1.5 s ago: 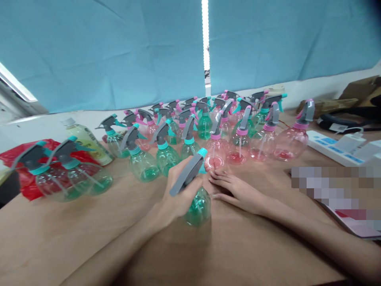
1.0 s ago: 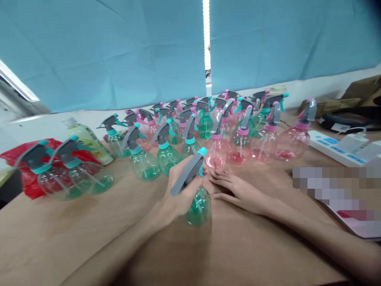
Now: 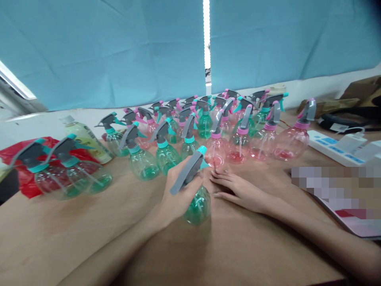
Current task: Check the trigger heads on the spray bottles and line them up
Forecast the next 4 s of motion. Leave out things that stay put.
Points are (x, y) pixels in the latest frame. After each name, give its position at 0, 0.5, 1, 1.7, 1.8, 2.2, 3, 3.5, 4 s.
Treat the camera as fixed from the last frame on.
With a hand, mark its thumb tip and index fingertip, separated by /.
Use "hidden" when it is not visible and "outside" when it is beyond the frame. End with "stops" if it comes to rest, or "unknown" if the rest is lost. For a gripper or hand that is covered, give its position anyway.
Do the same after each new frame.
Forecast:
left hand: (203, 173)/(199, 179) (201, 173)/(200, 178) (202, 174)/(201, 178) (200, 175)/(204, 174) (200, 174)/(204, 173) (200, 174)/(199, 176) stops

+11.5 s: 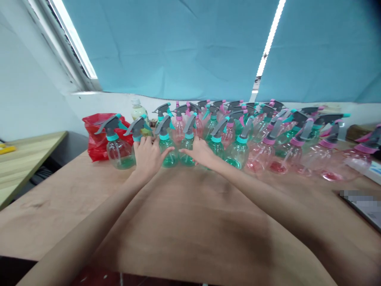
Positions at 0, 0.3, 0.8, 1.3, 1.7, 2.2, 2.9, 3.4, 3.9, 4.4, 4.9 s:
green spray bottle with grey trigger head: (189, 145) (191, 147) (210, 194) (297, 234) (304, 203) (297, 185) (291, 182) (294, 181) (292, 182) (290, 182) (289, 182)
left hand: (173, 147)/(163, 139) (170, 166)/(163, 156) (207, 193)/(193, 162) (288, 193)/(280, 176) (280, 175)/(283, 170) (274, 171)/(275, 174) (270, 172)/(274, 172) (276, 170)/(277, 168) (276, 170)/(275, 168) (274, 171)/(280, 165) (272, 173)/(278, 172)
right hand: (181, 151)/(192, 141) (180, 153)/(193, 144) (198, 198)/(206, 178) (254, 249)/(245, 193) (268, 196)/(260, 188) (255, 192)/(247, 180) (257, 193)/(247, 181) stops

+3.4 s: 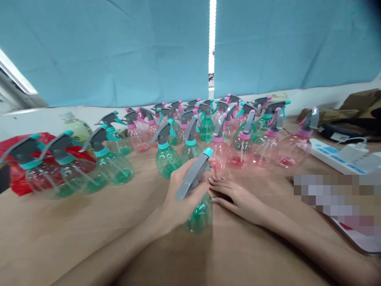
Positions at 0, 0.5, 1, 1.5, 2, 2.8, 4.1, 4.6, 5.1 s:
left hand: (207, 180)/(208, 178) (208, 179)/(207, 178) (206, 181)/(212, 173) (204, 184)/(210, 181) (205, 183)/(209, 179) (207, 181)/(213, 169) (206, 180)/(212, 176) (205, 182)/(209, 180) (207, 180)/(208, 179)

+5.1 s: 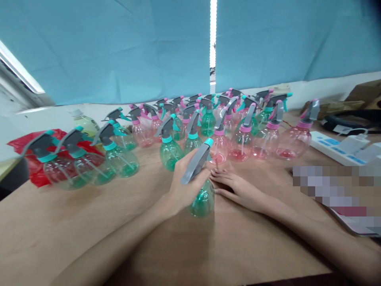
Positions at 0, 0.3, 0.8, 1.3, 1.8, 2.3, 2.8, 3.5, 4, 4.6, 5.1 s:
left hand: (208, 169)/(209, 168) (209, 169)/(213, 162) (209, 168)/(213, 163) (209, 169)/(211, 167) (208, 170)/(209, 168) (207, 170)/(210, 169) (208, 169)/(209, 168) (209, 169)/(216, 158) (208, 170)/(207, 171) (206, 171)/(208, 170) (210, 170)/(215, 163)

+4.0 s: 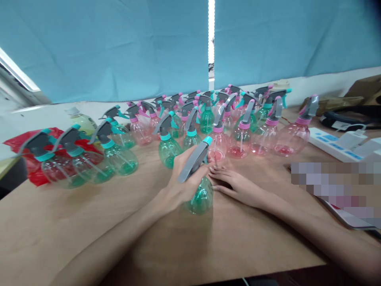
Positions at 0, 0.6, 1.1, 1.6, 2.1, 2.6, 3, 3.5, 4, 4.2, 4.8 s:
green spray bottle with grey trigger head: (198, 184) (197, 185) (198, 184) (198, 184) (177, 188) (141, 165) (141, 154) (142, 151) stops
green spray bottle with grey trigger head: (168, 145) (168, 145) (168, 145) (168, 145) (168, 145) (168, 145) (165, 148) (167, 148) (164, 156) (159, 178) (192, 205)
left hand: (206, 167)/(205, 168) (204, 168)/(206, 167) (208, 167)/(213, 160) (211, 172)/(204, 154) (183, 188)/(174, 177) (145, 167)/(137, 157) (145, 155)/(137, 143) (146, 150)/(137, 139) (135, 174)/(129, 156) (157, 178)/(150, 153) (200, 181)/(206, 169)
right hand: (213, 189)/(206, 175) (214, 189)/(206, 175) (213, 189)/(205, 176) (213, 188)/(206, 176) (213, 188)/(207, 176) (184, 169)/(183, 159) (159, 156)/(172, 137) (157, 152)/(172, 134) (155, 163)/(169, 146) (154, 187)/(165, 166) (197, 219)/(198, 188)

